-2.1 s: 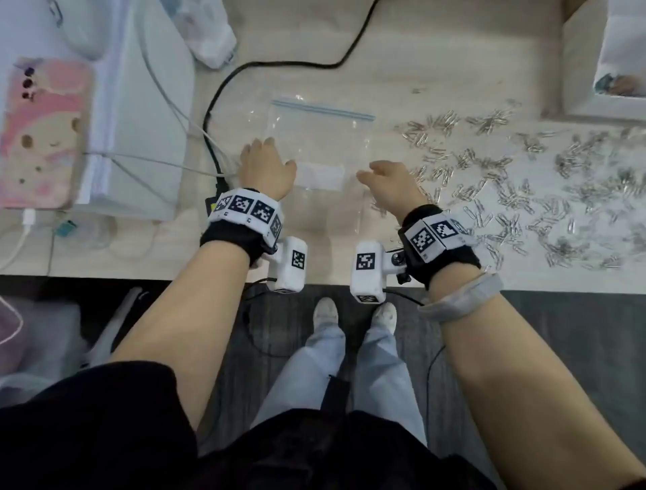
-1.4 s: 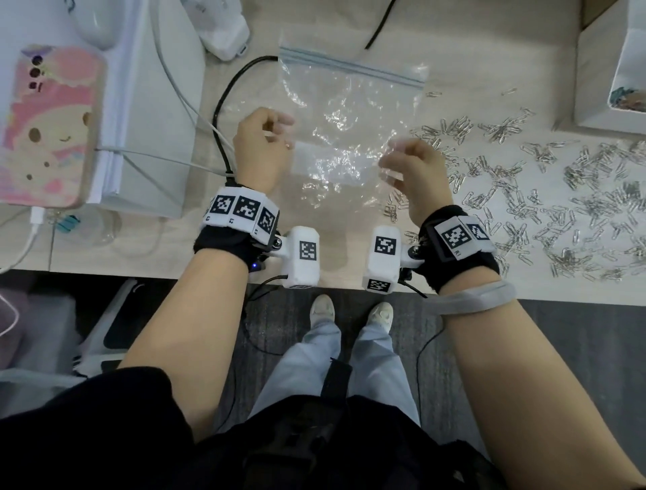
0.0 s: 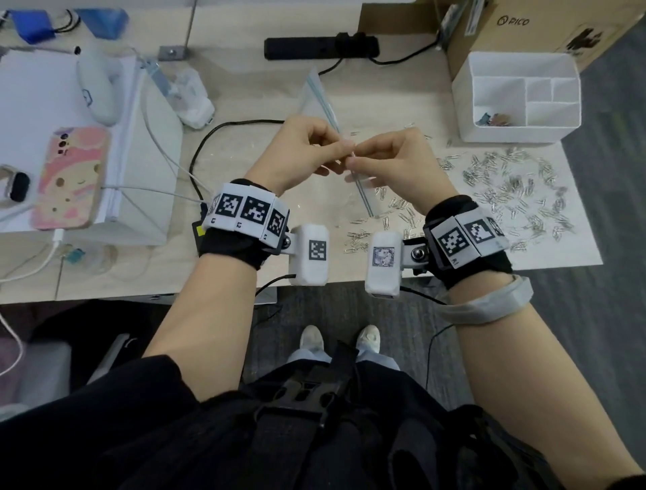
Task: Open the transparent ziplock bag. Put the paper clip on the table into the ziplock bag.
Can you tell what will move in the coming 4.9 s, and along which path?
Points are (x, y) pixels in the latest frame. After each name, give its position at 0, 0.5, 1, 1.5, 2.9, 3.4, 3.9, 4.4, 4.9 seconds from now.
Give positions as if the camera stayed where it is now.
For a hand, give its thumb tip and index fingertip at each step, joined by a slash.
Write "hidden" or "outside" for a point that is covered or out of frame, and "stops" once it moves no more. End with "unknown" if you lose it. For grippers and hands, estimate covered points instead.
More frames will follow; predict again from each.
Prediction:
transparent ziplock bag with blue seal: (341, 162) (348, 162) (351, 159) (352, 160) (346, 161) (330, 160) (329, 186) (342, 196) (416, 261)
left hand: (351, 144)/(346, 155) (358, 149)/(353, 165) (343, 155)/(343, 163) (344, 156)/(344, 164) (330, 158)/(315, 156) (266, 151)/(274, 145) (345, 137)/(327, 170) (308, 182)/(351, 163) (385, 237)/(443, 227)
right hand: (348, 163)/(347, 160) (358, 162)/(351, 169) (367, 160)/(363, 168) (367, 157)/(360, 169) (370, 157)/(367, 161) (383, 153)/(388, 155) (348, 153)/(358, 168) (370, 228)/(395, 158) (409, 283)/(438, 243)

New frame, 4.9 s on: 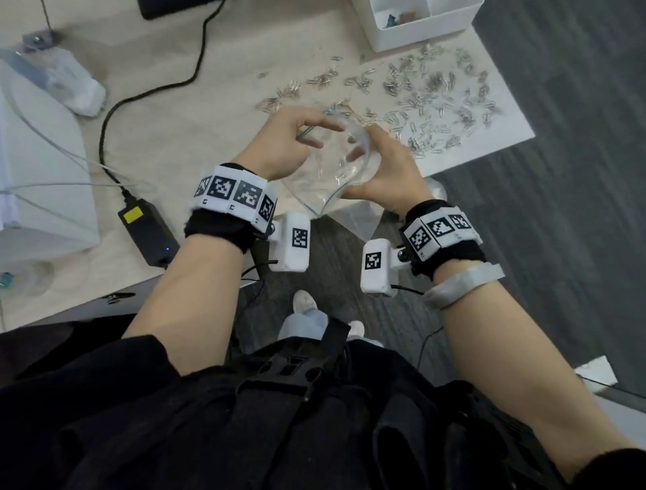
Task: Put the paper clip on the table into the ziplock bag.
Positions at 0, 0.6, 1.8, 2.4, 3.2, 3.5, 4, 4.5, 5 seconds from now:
transparent ziplock bag with blue seal: (333, 170) (361, 227) (342, 244) (338, 234) stops
silver paper clips: (414, 96) (414, 96) (316, 148) (314, 151) (307, 175) (309, 188) (311, 191) (311, 191) (321, 195)
left hand: (294, 154)/(346, 125) (277, 201)/(281, 177) (297, 198)/(279, 150) (295, 164)/(288, 143) (313, 205)/(315, 161) (314, 197)/(320, 183) (296, 210)/(300, 174) (291, 212)/(294, 175) (317, 211)/(326, 183)
right hand: (329, 192)/(352, 147) (355, 247)/(382, 223) (332, 262)/(364, 251) (328, 252)/(357, 240) (329, 246)/(358, 236) stops

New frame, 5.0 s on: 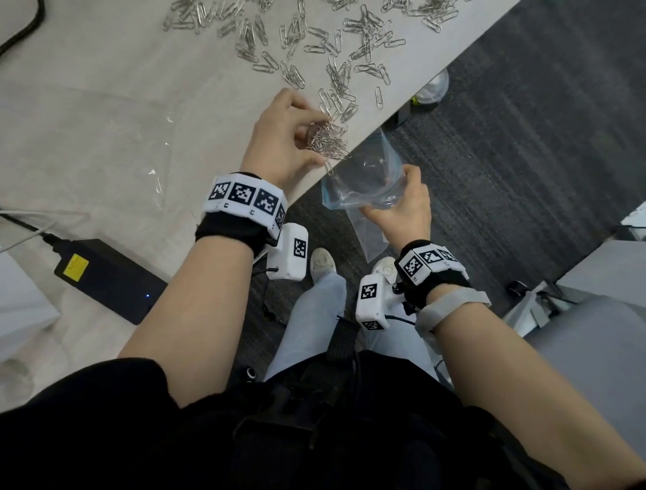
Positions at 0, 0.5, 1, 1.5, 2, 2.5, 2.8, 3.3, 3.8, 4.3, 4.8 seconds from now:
transparent ziplock bag with blue seal: (363, 178) (368, 179) (362, 177) (369, 178) (367, 172) (376, 164) stops
silver paper clips: (327, 139) (354, 159) (322, 50) (322, 50) (322, 50) (331, 46) (350, 49) (334, 36) (326, 28) (322, 45) (327, 75)
left hand: (329, 164)/(326, 116) (353, 176)/(359, 150) (330, 167)/(335, 126) (354, 171)/(359, 157) (335, 132)/(343, 117) (341, 81)/(333, 33) (362, 103)/(348, 53) (274, 59)/(239, 14) (256, 38)/outside (325, 93)/(288, 30) (342, 134)/(325, 66)
right hand: (358, 203)/(391, 174) (354, 201)/(387, 174) (356, 201)/(386, 175) (358, 202)/(386, 174) (364, 197)/(392, 171) (373, 192)/(401, 165) (380, 187)/(409, 158) (377, 190)/(404, 160) (363, 185)/(394, 160) (364, 187)/(397, 166) (366, 187)/(399, 166)

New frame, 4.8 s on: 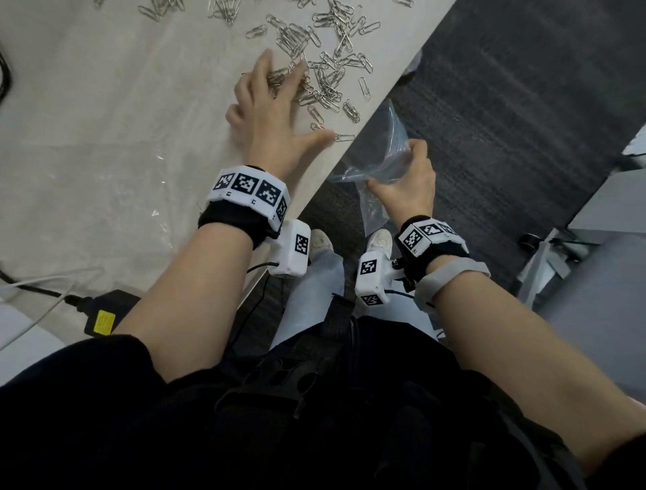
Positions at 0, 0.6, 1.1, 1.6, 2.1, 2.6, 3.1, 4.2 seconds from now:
transparent ziplock bag with blue seal: (374, 152) (379, 149) (383, 147) (380, 147) (379, 145) (379, 145) (381, 145) (386, 137)
silver paper clips: (308, 76) (333, 113) (360, 119) (356, 106) (311, 32) (309, 41) (312, 51) (320, 19)
left hand: (335, 133)/(303, 67) (349, 128)/(344, 115) (361, 132)/(372, 123) (359, 115)/(366, 92) (349, 114)/(361, 98) (327, 112)/(288, 68) (328, 138)/(307, 81) (318, 80)/(327, 61)
right hand: (368, 179)/(397, 151) (370, 175)/(400, 149) (369, 172)/(398, 148) (372, 171)/(399, 148) (372, 174)/(397, 148) (372, 171)/(398, 146) (374, 171)/(400, 145) (380, 162)/(408, 138)

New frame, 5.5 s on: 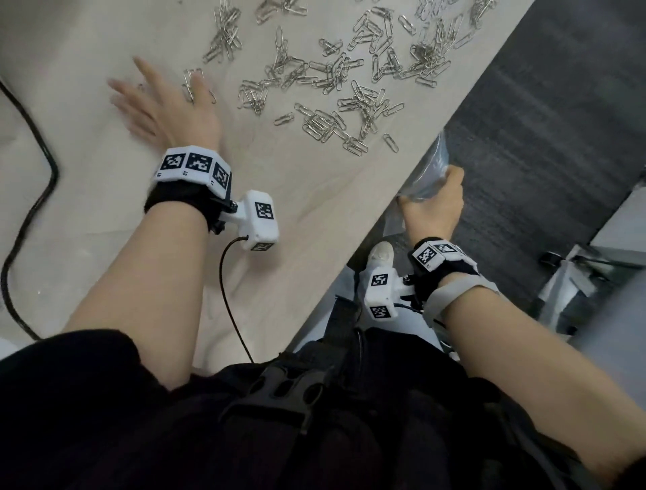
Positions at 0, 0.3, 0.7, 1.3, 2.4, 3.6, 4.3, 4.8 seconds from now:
transparent ziplock bag with blue seal: (424, 177) (427, 179) (429, 179) (431, 174) (434, 177) (430, 186) (435, 183) (443, 182)
silver paper clips: (333, 76) (337, 80) (343, 81) (355, 67) (350, 92) (374, 99) (390, 141) (419, 162)
left hand: (195, 76)/(137, 60) (265, 92)/(222, 67) (278, 68)/(238, 28) (307, 59)/(280, 23) (311, 107)/(274, 69) (386, 161)/(381, 112) (410, 168)/(411, 134) (422, 184)/(430, 169)
right hand: (404, 195)/(436, 174) (401, 198)/(434, 180) (407, 201)/(441, 182) (404, 195)/(440, 178) (414, 203)/(448, 183) (423, 220)/(456, 196) (424, 216)/(456, 192) (423, 215)/(455, 192)

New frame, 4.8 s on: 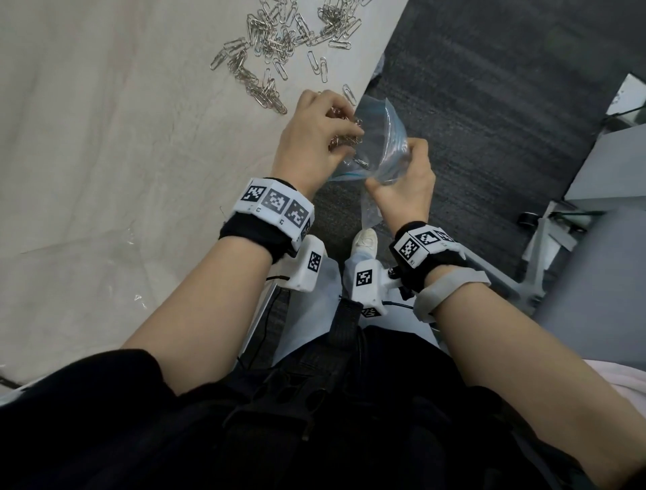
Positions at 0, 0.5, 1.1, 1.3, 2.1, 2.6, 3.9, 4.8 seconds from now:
transparent ziplock bag with blue seal: (378, 145) (369, 146) (376, 145) (373, 144) (370, 141) (372, 140) (374, 139) (384, 125)
silver paper clips: (345, 126) (295, 61) (347, 140) (346, 112) (281, 38) (296, 40) (316, 31) (324, 29)
left hand: (354, 149)/(359, 132) (320, 156)/(311, 100) (353, 157)/(352, 135) (347, 127)/(354, 99) (336, 99)/(350, 74) (301, 86)/(278, 40) (341, 113)/(356, 90) (324, 62)/(314, 24)
right hand: (364, 182)/(392, 153) (364, 182)/(393, 154) (361, 179)/(391, 152) (362, 178)/(391, 151) (363, 175)/(391, 148) (365, 175)/(393, 146) (367, 175)/(397, 149) (385, 162)/(411, 134)

